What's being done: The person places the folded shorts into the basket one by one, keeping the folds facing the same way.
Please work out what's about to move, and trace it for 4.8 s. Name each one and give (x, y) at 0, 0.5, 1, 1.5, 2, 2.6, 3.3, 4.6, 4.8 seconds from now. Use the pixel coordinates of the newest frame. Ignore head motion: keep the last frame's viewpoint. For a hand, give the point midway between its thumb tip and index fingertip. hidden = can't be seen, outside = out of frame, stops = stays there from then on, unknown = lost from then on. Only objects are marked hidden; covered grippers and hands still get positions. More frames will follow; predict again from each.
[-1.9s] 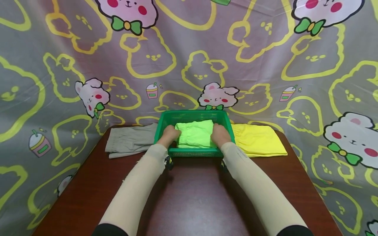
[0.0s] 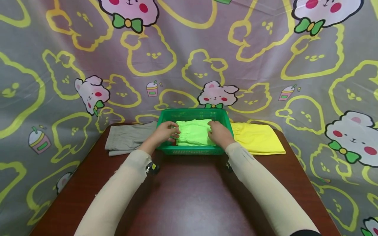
left hand: (178, 128) (181, 130) (193, 135) (208, 145) (223, 155) (238, 164) (252, 170) (246, 156) (246, 156)
right hand: (208, 128) (210, 128) (220, 126) (234, 126) (244, 129) (257, 133) (261, 141) (260, 144) (260, 145)

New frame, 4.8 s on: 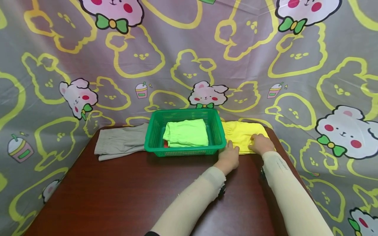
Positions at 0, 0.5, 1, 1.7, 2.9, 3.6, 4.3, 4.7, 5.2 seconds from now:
yellow folded shorts: (245, 137) (246, 138) (245, 140) (247, 142) (248, 149) (250, 152) (250, 155) (250, 158) (251, 160)
left hand: (237, 155) (237, 157) (238, 158) (238, 162) (242, 170) (243, 173) (247, 176) (248, 179) (251, 182)
right hand: (251, 143) (252, 145) (253, 146) (255, 149) (257, 156) (259, 159) (261, 163) (262, 166) (263, 168)

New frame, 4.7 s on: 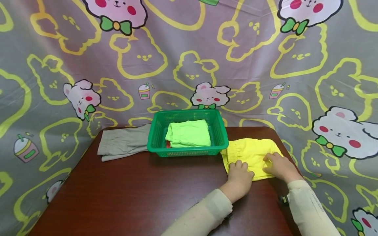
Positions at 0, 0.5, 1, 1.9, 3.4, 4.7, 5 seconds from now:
yellow folded shorts: (253, 158) (254, 160) (254, 162) (254, 167) (247, 170) (237, 171) (235, 171)
left hand: (251, 179) (254, 182) (255, 184) (256, 190) (248, 195) (232, 193) (228, 191)
right hand: (264, 166) (265, 168) (267, 171) (267, 176) (262, 180) (251, 180) (248, 180)

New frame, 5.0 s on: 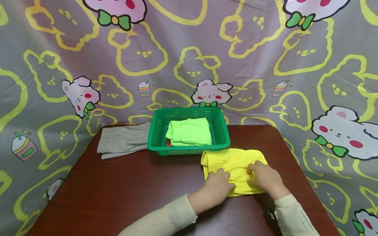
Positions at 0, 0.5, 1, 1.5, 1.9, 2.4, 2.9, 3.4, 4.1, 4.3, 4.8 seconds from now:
yellow folded shorts: (236, 170) (230, 170) (229, 170) (225, 171) (221, 171) (215, 172) (210, 172) (208, 172) (203, 172) (203, 172) (197, 172)
left hand: (230, 190) (222, 189) (219, 189) (215, 190) (210, 190) (205, 190) (197, 189) (195, 189) (190, 189) (190, 189) (182, 188)
right hand: (250, 179) (243, 178) (241, 178) (238, 179) (234, 180) (227, 181) (221, 182) (219, 182) (213, 182) (213, 182) (207, 181)

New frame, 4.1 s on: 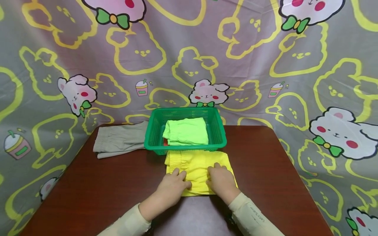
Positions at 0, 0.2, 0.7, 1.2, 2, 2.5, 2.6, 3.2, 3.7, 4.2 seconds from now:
yellow folded shorts: (200, 172) (199, 172) (194, 172) (187, 171) stops
left hand: (187, 188) (186, 188) (179, 188) (171, 187) (175, 178) (174, 177) (172, 175) (158, 161) stops
right hand: (210, 181) (210, 182) (203, 181) (197, 181) (198, 183) (199, 182) (200, 182) (209, 171) (216, 169) (214, 170)

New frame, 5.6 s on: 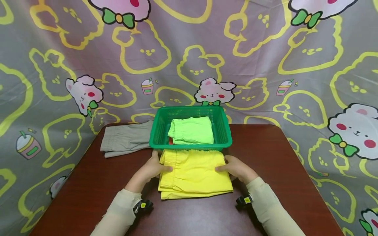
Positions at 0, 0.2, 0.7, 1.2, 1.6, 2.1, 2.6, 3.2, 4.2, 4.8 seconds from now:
yellow folded shorts: (194, 173) (194, 174) (194, 175) (194, 178) (194, 178) (194, 176) (194, 168) (194, 158) (192, 143) (192, 133)
left hand: (165, 159) (167, 164) (171, 165) (169, 167) (168, 167) (167, 163) (166, 157) (165, 146) (164, 131) (166, 124)
right hand: (218, 166) (217, 166) (217, 168) (217, 170) (219, 169) (221, 167) (223, 160) (223, 150) (221, 135) (220, 128)

